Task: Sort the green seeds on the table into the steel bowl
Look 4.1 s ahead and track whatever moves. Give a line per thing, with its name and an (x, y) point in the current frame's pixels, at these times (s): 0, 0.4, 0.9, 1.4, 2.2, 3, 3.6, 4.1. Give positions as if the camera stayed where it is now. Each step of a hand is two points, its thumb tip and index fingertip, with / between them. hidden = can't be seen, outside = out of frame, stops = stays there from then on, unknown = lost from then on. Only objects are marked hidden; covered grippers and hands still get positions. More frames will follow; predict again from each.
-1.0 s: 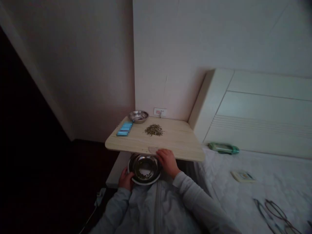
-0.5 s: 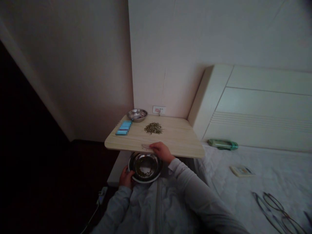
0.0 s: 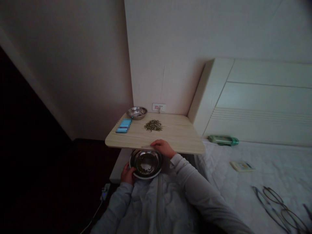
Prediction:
clear round plastic lid: (147, 146) (146, 145) (147, 142) (146, 143) (146, 143) (166, 129) (164, 130) (162, 132)
left hand: (135, 168)/(132, 160) (135, 168)/(132, 160) (135, 168)/(132, 160) (135, 168)/(132, 160) (135, 168)/(133, 161) (142, 171)/(140, 160) (140, 169)/(140, 160) (138, 168)/(139, 163)
right hand: (155, 146)/(151, 146) (154, 147)/(151, 146) (152, 144)/(150, 142) (151, 145)/(151, 146) (152, 145)/(151, 146) (170, 132)/(168, 130) (168, 133)/(166, 131) (167, 134)/(165, 132)

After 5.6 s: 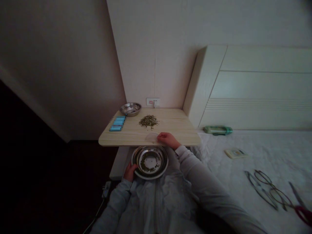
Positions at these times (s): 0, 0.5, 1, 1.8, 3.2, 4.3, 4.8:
clear round plastic lid: (152, 138) (150, 141) (157, 125) (154, 128) (154, 128) (147, 133) (154, 126)
right hand: (158, 139)/(158, 140) (157, 140)/(157, 142) (161, 126)/(159, 125) (159, 130)/(157, 129) (160, 130)/(157, 129) (155, 136)/(150, 133) (159, 130)/(157, 127)

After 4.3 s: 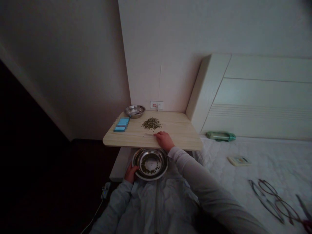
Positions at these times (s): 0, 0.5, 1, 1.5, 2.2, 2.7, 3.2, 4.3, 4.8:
large steel bowl: (150, 163) (150, 163) (149, 164) (150, 163) (150, 164) (150, 163) (149, 163) (134, 162) (133, 162)
clear round plastic lid: (150, 135) (157, 128) (151, 133) (149, 136) (148, 139) (148, 140) (149, 140) (144, 135) (132, 143)
left hand: (139, 166)/(139, 159) (138, 166)/(139, 159) (138, 165)/(139, 158) (138, 165)/(139, 158) (138, 165)/(138, 158) (138, 166)/(138, 158) (139, 165)/(139, 158) (123, 166)/(122, 159) (122, 166)/(121, 160)
right hand: (157, 138)/(153, 136) (162, 132)/(160, 130) (157, 137)/(154, 135) (156, 139)/(153, 137) (156, 141)/(152, 139) (156, 143)/(153, 141) (157, 143)/(154, 141) (150, 139)/(147, 137) (139, 147)/(136, 145)

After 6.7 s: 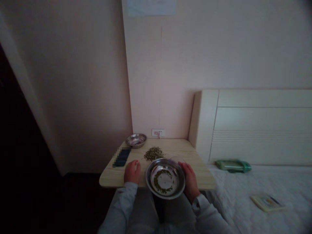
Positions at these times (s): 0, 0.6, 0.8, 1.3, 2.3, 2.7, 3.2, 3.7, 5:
large steel bowl: (165, 186) (165, 180) (165, 180) (166, 179) (160, 190) outside (153, 211) (151, 207) (123, 210)
clear round plastic lid: (177, 165) (178, 162) (180, 161) (182, 160) (185, 162) (182, 163) (169, 159) (146, 156) (128, 183)
left hand: (139, 163)/(139, 162) (127, 153)/(122, 153) (124, 148)/(118, 147) (150, 171)/(147, 171) (143, 185)/(146, 187) (144, 226)/(146, 230) (143, 222)/(146, 212) (141, 217)/(141, 205) (111, 225)/(111, 212)

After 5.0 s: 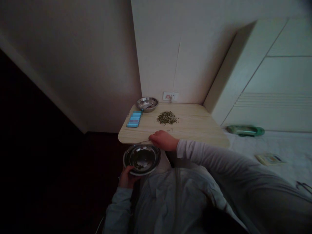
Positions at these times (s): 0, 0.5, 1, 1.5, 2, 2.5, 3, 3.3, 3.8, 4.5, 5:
large steel bowl: (141, 159) (164, 158) (169, 156) (169, 156) (169, 155) (169, 155) (168, 155) stops
clear round plastic lid: (145, 141) (180, 122) (174, 124) (173, 124) (170, 125) (170, 126) (169, 126) (168, 128) (167, 127) (165, 129) (164, 130)
left hand: (134, 167)/(132, 159) (157, 165)/(158, 160) (162, 164)/(163, 155) (162, 162)/(162, 155) (161, 162)/(163, 155) (162, 162)/(163, 155) (162, 162)/(162, 154) (161, 162)/(162, 155) (161, 161)/(162, 154) (161, 162)/(161, 154) (161, 162)/(157, 152)
right hand: (153, 142)/(151, 141) (185, 127)/(183, 124) (179, 126)/(176, 124) (178, 127)/(175, 124) (177, 128)/(174, 125) (177, 128)/(174, 126) (177, 129)/(173, 127) (176, 131)/(173, 129) (174, 131)/(172, 128) (173, 131)/(170, 129) (171, 131)/(168, 129)

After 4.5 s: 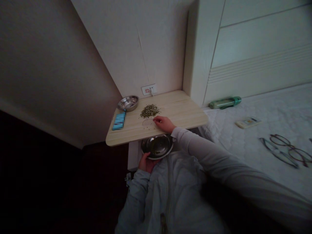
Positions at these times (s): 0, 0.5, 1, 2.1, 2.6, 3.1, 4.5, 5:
clear round plastic lid: (148, 122) (147, 124) (147, 126) (148, 127) (149, 128) (149, 128) (159, 126) (160, 125)
right hand: (155, 122)/(153, 121) (154, 122)/(151, 121) (154, 123)/(151, 123) (154, 124)/(152, 124) (155, 124)/(152, 124) (155, 124)/(152, 124) (167, 125)/(166, 125) (167, 125)/(166, 125)

